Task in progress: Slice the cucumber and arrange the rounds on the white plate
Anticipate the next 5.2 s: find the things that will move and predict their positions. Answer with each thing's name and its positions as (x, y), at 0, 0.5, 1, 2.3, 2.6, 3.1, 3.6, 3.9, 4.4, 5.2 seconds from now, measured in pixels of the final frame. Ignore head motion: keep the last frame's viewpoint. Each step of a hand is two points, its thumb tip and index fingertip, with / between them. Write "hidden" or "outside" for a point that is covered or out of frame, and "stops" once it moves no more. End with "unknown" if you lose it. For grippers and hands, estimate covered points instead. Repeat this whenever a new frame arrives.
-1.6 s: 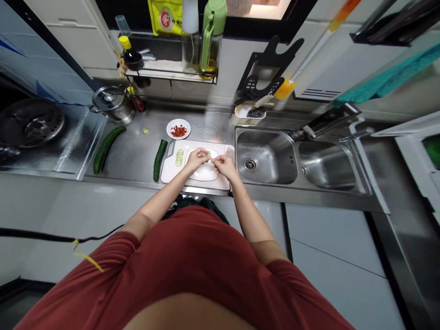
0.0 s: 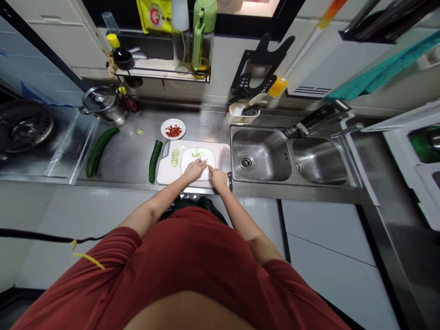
left hand: (203, 169)/(208, 167) (203, 168)/(209, 166) (203, 167)/(209, 164) (203, 167)/(208, 164) (203, 167)/(208, 164) (203, 167)/(209, 164) (203, 167)/(209, 165) (205, 166)/(208, 165) (199, 163)/(204, 160) (172, 165)/(168, 163)
right hand: (210, 172)/(209, 166) (209, 170)/(210, 166) (210, 168)/(209, 165) (212, 165)/(216, 165) (212, 165)/(216, 165) (212, 165)/(216, 165) (212, 165)/(216, 165) (211, 165)/(216, 163) (215, 164)/(216, 161) (215, 166)/(216, 163)

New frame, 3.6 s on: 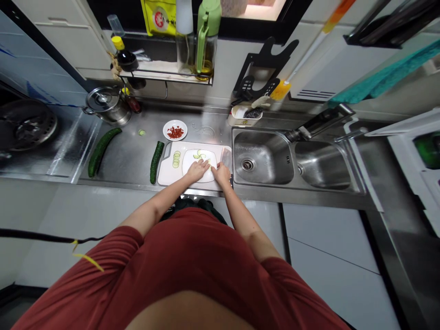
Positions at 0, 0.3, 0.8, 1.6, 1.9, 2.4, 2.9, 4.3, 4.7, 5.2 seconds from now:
thin cucumber slice: (176, 165) (176, 165) (176, 165) (176, 165) (176, 165) (175, 164) hidden (197, 155) stops
left hand: (205, 169)/(210, 167) (206, 168)/(209, 167) (200, 165)/(206, 161) (173, 166)/(170, 164) stops
right hand: (213, 167)/(217, 167) (212, 167)/(217, 165) (216, 166)/(218, 163) (217, 168)/(218, 165) (217, 168)/(218, 164) (218, 168)/(218, 164) (215, 162)/(214, 158) (198, 152)/(199, 154) stops

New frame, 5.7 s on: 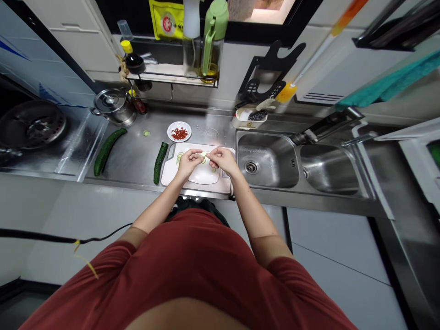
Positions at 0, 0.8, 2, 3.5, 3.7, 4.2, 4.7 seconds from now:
thin cucumber slice: (206, 157) (212, 166) stops
left hand: (204, 159)/(200, 152) (209, 167)/(209, 166) (210, 167)/(212, 166) stops
right hand: (204, 154)/(211, 156) (215, 164)/(216, 165) (216, 164)/(219, 162) (220, 165)/(221, 167) stops

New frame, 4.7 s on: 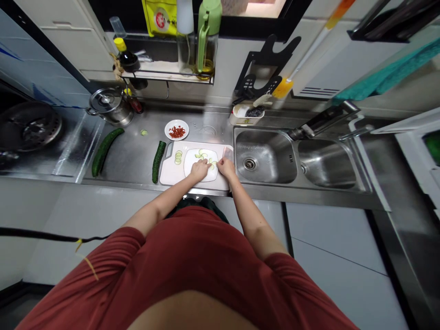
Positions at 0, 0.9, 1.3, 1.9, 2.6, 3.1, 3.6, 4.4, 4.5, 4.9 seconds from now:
thin cucumber slice: (178, 161) (178, 161) (178, 161) (178, 161) (178, 159) (193, 148) (201, 150) (203, 151) (203, 152) (200, 153)
left hand: (207, 167)/(211, 165) (206, 167)/(211, 165) (206, 171)/(210, 168) (178, 162)/(173, 161) (179, 159)/(178, 158) (191, 147)/(189, 145) (200, 151)/(198, 148) (201, 149)/(205, 147) (202, 151)/(203, 145) (201, 152)/(198, 140)
right hand: (219, 163)/(219, 164) (217, 164)/(219, 164) (219, 166)/(219, 165) (219, 166)/(219, 164) (218, 166)/(218, 165) (207, 151)/(206, 152) (203, 149)/(204, 152) (204, 152)/(202, 152) (204, 154)/(202, 153) (203, 156)/(200, 154)

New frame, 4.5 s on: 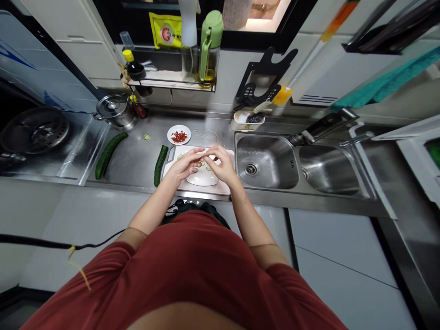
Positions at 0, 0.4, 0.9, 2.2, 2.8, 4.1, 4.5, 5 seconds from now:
thin cucumber slice: (204, 156) (201, 157) (201, 157) (202, 157) (201, 174) stops
left hand: (203, 155)/(205, 149) (202, 156)/(200, 145) (203, 156)/(200, 141) (203, 157)/(203, 145) (199, 173)/(202, 167) (199, 176)/(200, 174) stops
right hand: (205, 158)/(203, 157) (204, 160)/(202, 158) (204, 159)/(203, 161) (204, 160)/(205, 163) (203, 177)/(204, 179) (202, 181)/(201, 179) stops

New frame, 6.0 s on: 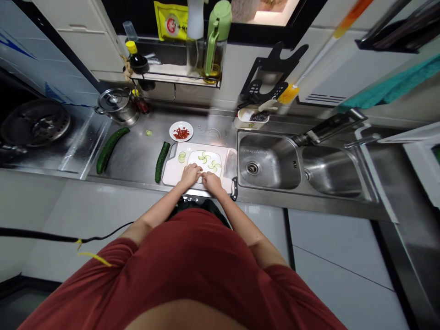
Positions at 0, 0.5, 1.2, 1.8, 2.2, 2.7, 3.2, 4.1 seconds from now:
thin cucumber slice: (182, 159) (182, 159) (182, 159) (182, 157) (192, 152) (204, 153) (205, 153) (204, 157)
left hand: (201, 173)/(202, 171) (199, 174)/(200, 172) (178, 161)/(177, 159) (181, 159)/(180, 158) (191, 152)/(189, 151) (204, 154)/(201, 151) (205, 152)/(201, 148) (204, 156)/(202, 146)
right hand: (204, 177)/(202, 176) (202, 180)/(203, 179) (216, 178)/(214, 177) (216, 178)/(213, 176) (214, 168)/(212, 167) (207, 151)/(206, 152) (207, 151)/(207, 155) (207, 156)/(208, 159)

